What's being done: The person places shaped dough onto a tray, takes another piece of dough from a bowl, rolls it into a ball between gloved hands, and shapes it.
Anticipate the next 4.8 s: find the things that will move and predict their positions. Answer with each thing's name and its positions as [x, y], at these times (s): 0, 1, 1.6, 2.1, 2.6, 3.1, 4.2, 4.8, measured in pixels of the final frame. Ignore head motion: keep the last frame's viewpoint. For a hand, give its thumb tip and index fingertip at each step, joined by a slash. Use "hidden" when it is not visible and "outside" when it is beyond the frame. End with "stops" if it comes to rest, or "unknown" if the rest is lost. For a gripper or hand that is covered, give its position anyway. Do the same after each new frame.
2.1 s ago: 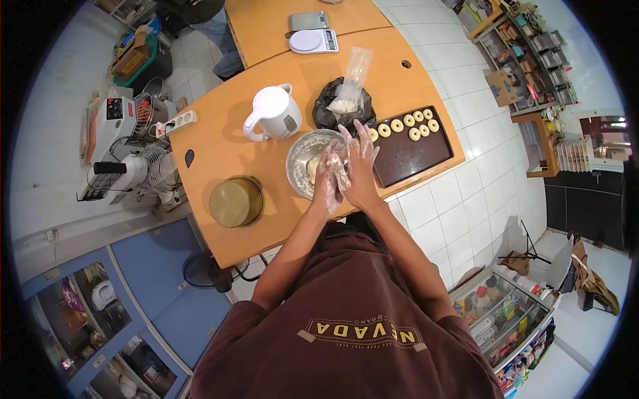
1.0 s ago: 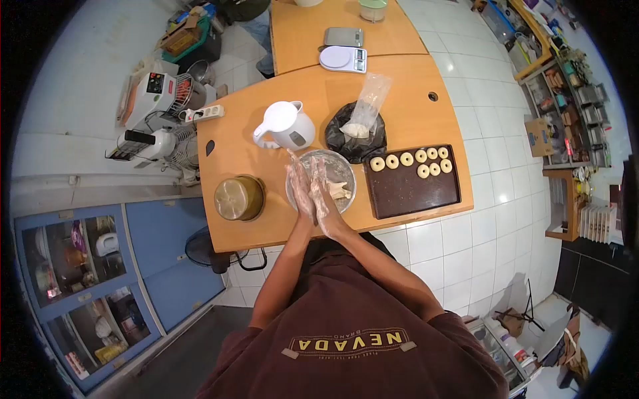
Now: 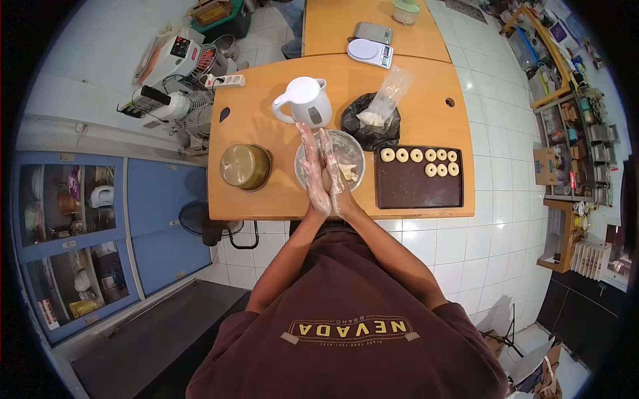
small ball of dough: [326, 181] [310, 167] [325, 171] [317, 167] [335, 170] [318, 165] hidden hidden
left hand: [319, 163]/[304, 130] [276, 143]/[285, 118] [300, 151]/[305, 124] [295, 149]/[297, 128] unknown
right hand: [328, 163]/[322, 143] [318, 139]/[310, 120] unknown

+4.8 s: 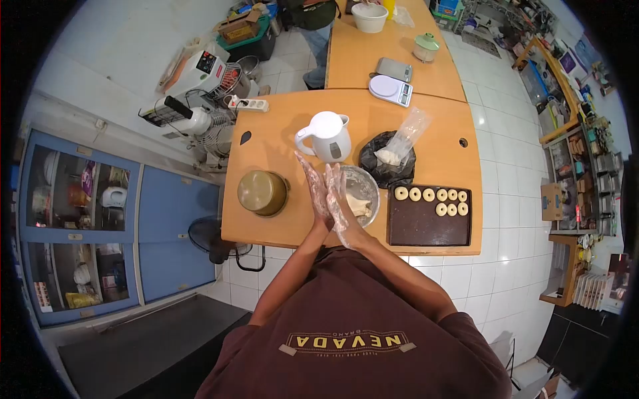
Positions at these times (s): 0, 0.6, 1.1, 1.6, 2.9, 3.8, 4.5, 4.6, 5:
small ball of dough: hidden [334, 198] [346, 208] hidden [326, 194] [330, 202] [325, 197] [327, 195] [334, 199]
left hand: [329, 183]/[313, 163] [294, 174]/[305, 142] [311, 210]/[328, 165] [355, 218]/[353, 161] [276, 167]/[297, 128] [301, 178]/[321, 154] [287, 170]/[291, 130] [295, 167]/[298, 133] [296, 203]/[314, 147]
right hand: [328, 202]/[329, 178] [347, 176]/[336, 155] [363, 170]/[343, 156] [373, 166]/[351, 146] [342, 179]/[333, 154] [347, 180]/[340, 164] [336, 183]/[335, 155] [337, 186]/[336, 156] [362, 159]/[345, 135]

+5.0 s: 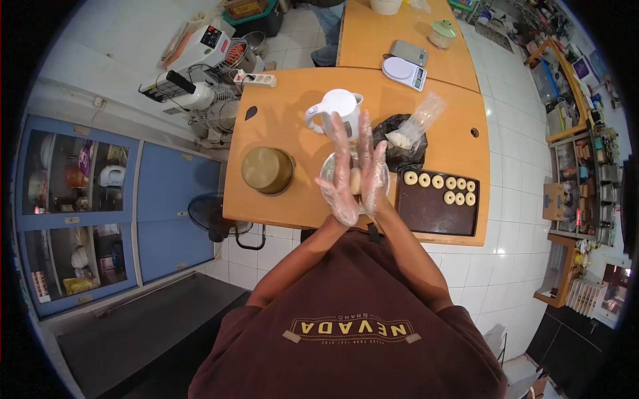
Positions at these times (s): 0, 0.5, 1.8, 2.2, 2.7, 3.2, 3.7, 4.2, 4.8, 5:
small ball of dough: [355, 182] [350, 180] [346, 182] [347, 180] [341, 184] [360, 199] [340, 177] [346, 181] [359, 191] [350, 187]
left hand: [316, 184]/[334, 124] [317, 163]/[343, 117] [314, 170]/[314, 117] [323, 170]/[328, 131] [285, 167]/[308, 107] [332, 222]/[341, 140] [297, 155]/[328, 119] [295, 193]/[313, 115] [332, 200]/[351, 129] [320, 185]/[337, 122]
right hand: [389, 141]/[367, 114] [375, 154]/[363, 123] [362, 154]/[354, 128] [366, 171]/[363, 124] [371, 161]/[353, 127] [407, 145]/[370, 106] [351, 176]/[341, 148] [384, 146]/[354, 110] [398, 147]/[373, 111] [371, 147]/[356, 124]

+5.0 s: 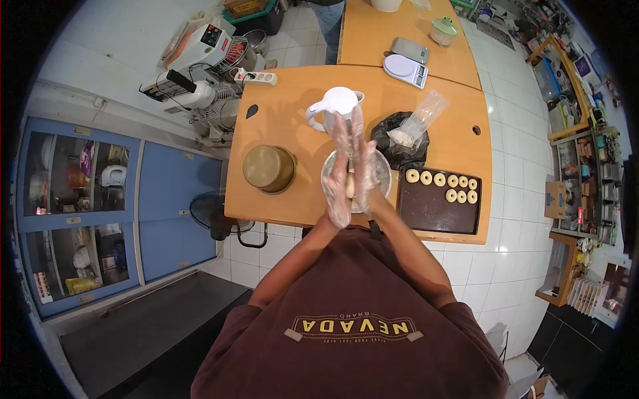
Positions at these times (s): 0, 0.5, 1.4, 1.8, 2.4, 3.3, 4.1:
small ball of dough: [350, 186] [356, 184] [344, 170] [360, 176] [356, 182] [354, 186] [350, 179]
left hand: [320, 184]/[337, 121] [342, 155]/[347, 113] [317, 135]/[333, 116] [319, 183]/[335, 119] [334, 185]/[361, 115] [335, 163]/[346, 119] [331, 146]/[341, 118]
right hand: [372, 146]/[357, 122] [386, 151]/[365, 118] [374, 174]/[357, 132] [402, 146]/[370, 102] [397, 161]/[374, 116] [389, 167]/[361, 130] [383, 160]/[361, 123]

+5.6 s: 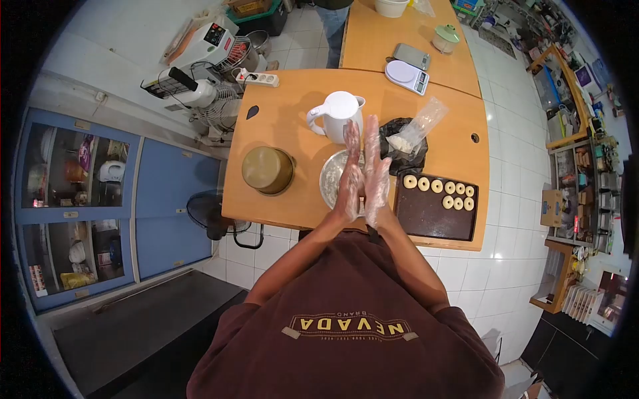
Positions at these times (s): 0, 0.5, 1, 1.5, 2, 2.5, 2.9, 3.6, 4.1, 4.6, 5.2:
small ball of dough: [361, 184] [348, 177] [351, 184] [368, 194] [352, 183] [353, 182] [355, 180] [366, 192] [351, 182] [357, 190] [363, 188]
left hand: [345, 162]/[354, 130] [310, 138]/[329, 108] [309, 161]/[332, 113] [340, 191]/[369, 144] [317, 139]/[337, 124] [323, 158]/[330, 117] [310, 146]/[332, 124] [326, 190]/[349, 143] [315, 143]/[328, 120] [344, 174]/[339, 130] [332, 190]/[346, 134]
right hand: [377, 163]/[367, 127] [375, 168]/[360, 131] [377, 158]/[362, 125] [429, 134]/[393, 111] [377, 173]/[365, 139] [391, 154]/[364, 120] [383, 166]/[368, 122] [386, 156]/[366, 128] [368, 175]/[357, 137] [376, 161]/[358, 132] [386, 156]/[372, 125]

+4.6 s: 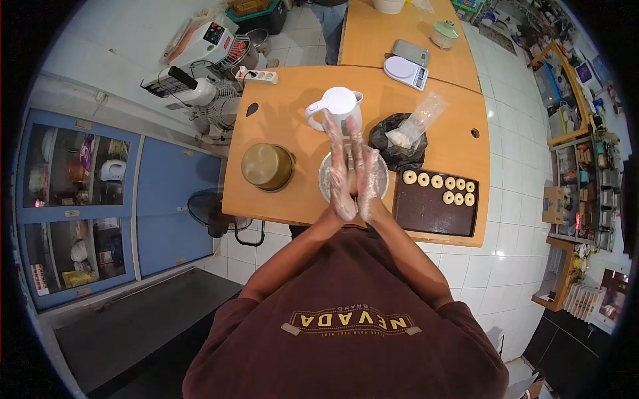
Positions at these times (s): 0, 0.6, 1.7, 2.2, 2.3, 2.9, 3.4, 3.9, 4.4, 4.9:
small ball of dough: [352, 183] [358, 180] [331, 181] [329, 181] [330, 179] [323, 178] [325, 182] [322, 182] [328, 186] [312, 182]
left hand: [338, 166]/[334, 123] [326, 182]/[341, 127] [316, 142]/[360, 138] [326, 147]/[361, 145] [326, 146]/[359, 144] [323, 147]/[354, 147] [329, 151]/[361, 159] [316, 146]/[351, 148] [323, 147]/[362, 159] [301, 136]/[346, 130]
right hand: [371, 153]/[354, 125] [381, 148]/[367, 118] [339, 197]/[334, 172] [334, 189]/[337, 173] [334, 187]/[339, 175] [329, 184]/[328, 167] [341, 195]/[331, 175] [329, 190]/[330, 175] [341, 192]/[341, 178] [318, 184]/[346, 145]

